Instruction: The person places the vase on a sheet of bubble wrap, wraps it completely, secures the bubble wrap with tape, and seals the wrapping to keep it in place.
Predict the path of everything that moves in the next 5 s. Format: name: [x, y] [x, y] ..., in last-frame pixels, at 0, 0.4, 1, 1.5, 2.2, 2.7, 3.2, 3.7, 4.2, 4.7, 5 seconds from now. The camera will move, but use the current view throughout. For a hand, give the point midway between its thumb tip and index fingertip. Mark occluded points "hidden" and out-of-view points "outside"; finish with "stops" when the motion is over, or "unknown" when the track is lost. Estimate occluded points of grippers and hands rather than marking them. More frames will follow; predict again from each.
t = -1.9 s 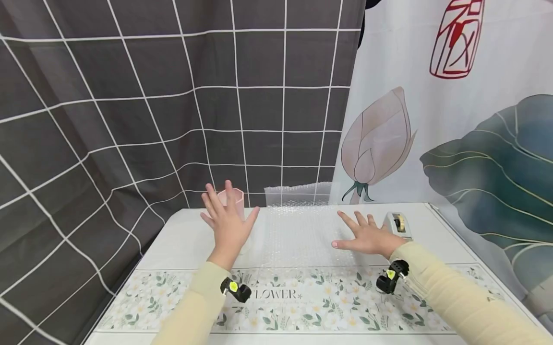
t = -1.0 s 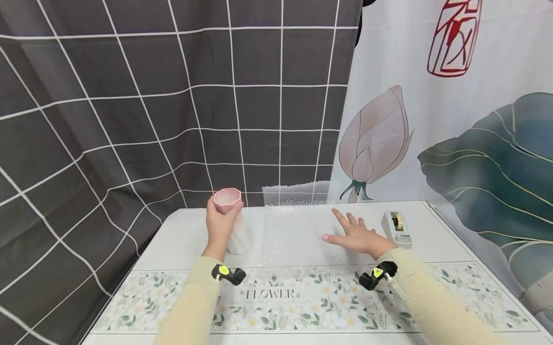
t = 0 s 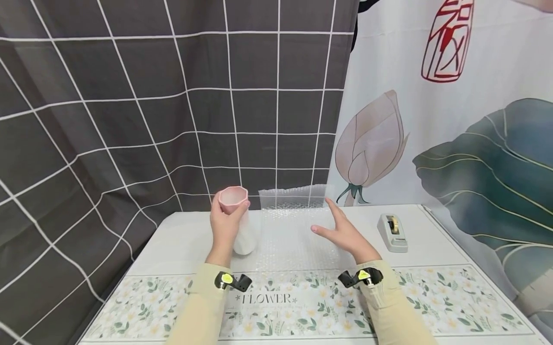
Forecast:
pink and white vase: [239, 222] [260, 224] [282, 235] [284, 236] [286, 238] [293, 232] [299, 224] [298, 224] [297, 221] [297, 218] [298, 224]
left hand: [240, 198] [262, 197] [286, 206] [288, 208] [290, 209] [285, 205] [299, 225] [303, 229] [299, 228] [291, 228] [288, 232]
right hand: [323, 212] [312, 211] [297, 217] [288, 223] [287, 228] [295, 220] [303, 213] [301, 214] [303, 213] [328, 200] [334, 198]

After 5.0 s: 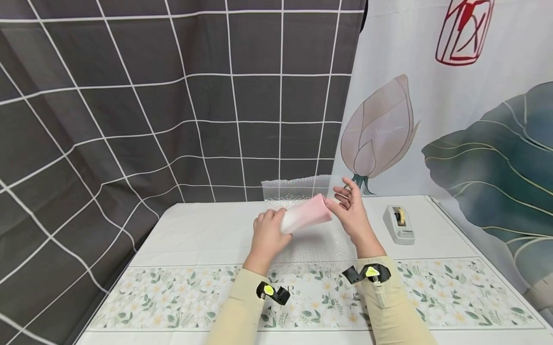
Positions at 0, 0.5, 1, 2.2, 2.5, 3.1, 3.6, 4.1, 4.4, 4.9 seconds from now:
pink and white vase: [302, 216] [309, 230] [312, 234] [315, 234] [315, 235] [315, 234] [314, 235] [315, 236] [315, 237] [316, 240]
left hand: [292, 223] [298, 234] [301, 237] [310, 236] stops
right hand: [339, 189] [339, 189] [337, 190] [342, 192] [361, 212] [360, 252] [355, 258] [357, 248] stops

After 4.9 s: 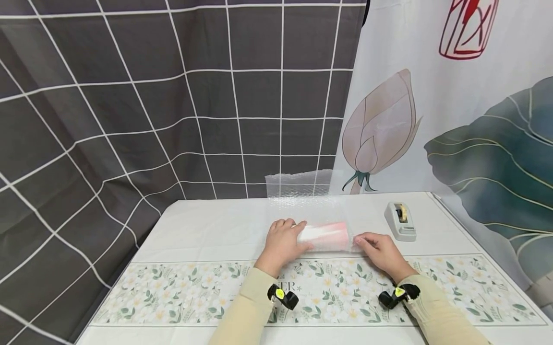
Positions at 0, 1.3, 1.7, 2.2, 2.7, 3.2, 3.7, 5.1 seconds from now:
pink and white vase: [317, 237] [315, 239] [311, 244] stops
clear bubble wrap sheet: [307, 217] [304, 222] [302, 224] [301, 227] [302, 227] [305, 228] [308, 230] [308, 232]
left hand: [313, 234] [311, 232] [307, 233] [303, 233] [300, 233] [305, 228] [306, 237] [302, 248]
right hand: [358, 241] [331, 236] [318, 244] [317, 248] [317, 248] [319, 250] [321, 252] [316, 243]

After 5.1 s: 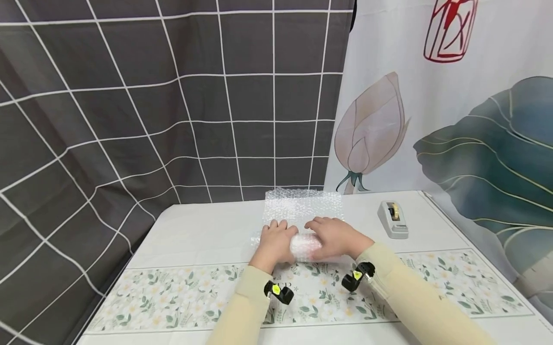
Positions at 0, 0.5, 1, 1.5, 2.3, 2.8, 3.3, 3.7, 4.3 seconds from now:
left hand: [298, 248] [298, 253] [297, 256] [297, 255] [285, 246] [280, 252] [289, 251] stops
right hand: [312, 243] [318, 251] [321, 251] [320, 255] [319, 253] [317, 250] [317, 251] [318, 250] [316, 243]

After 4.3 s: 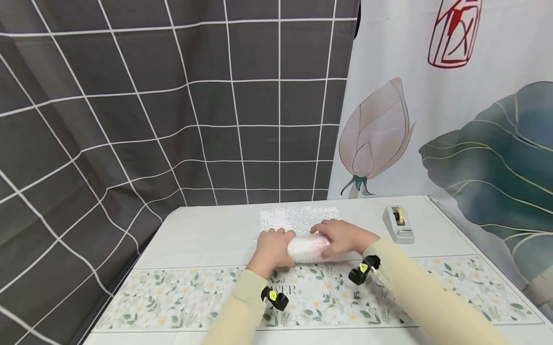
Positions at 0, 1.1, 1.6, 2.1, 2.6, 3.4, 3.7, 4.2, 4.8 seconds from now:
clear bubble wrap sheet: [303, 241] [301, 247] [302, 246] [305, 248] [305, 249] stops

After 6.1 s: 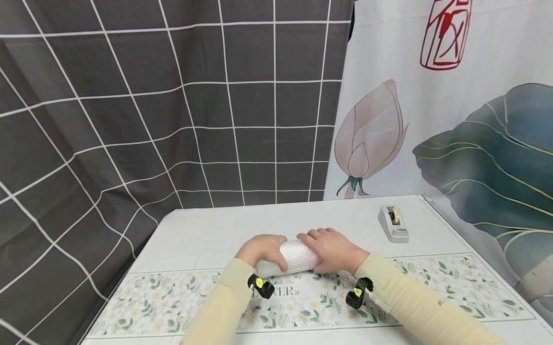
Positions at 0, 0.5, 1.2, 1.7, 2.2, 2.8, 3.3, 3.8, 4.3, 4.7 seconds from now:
left hand: [288, 264] [290, 257] [291, 254] [289, 253] [290, 257] [293, 252] [292, 252] [295, 248] [295, 246] [295, 250]

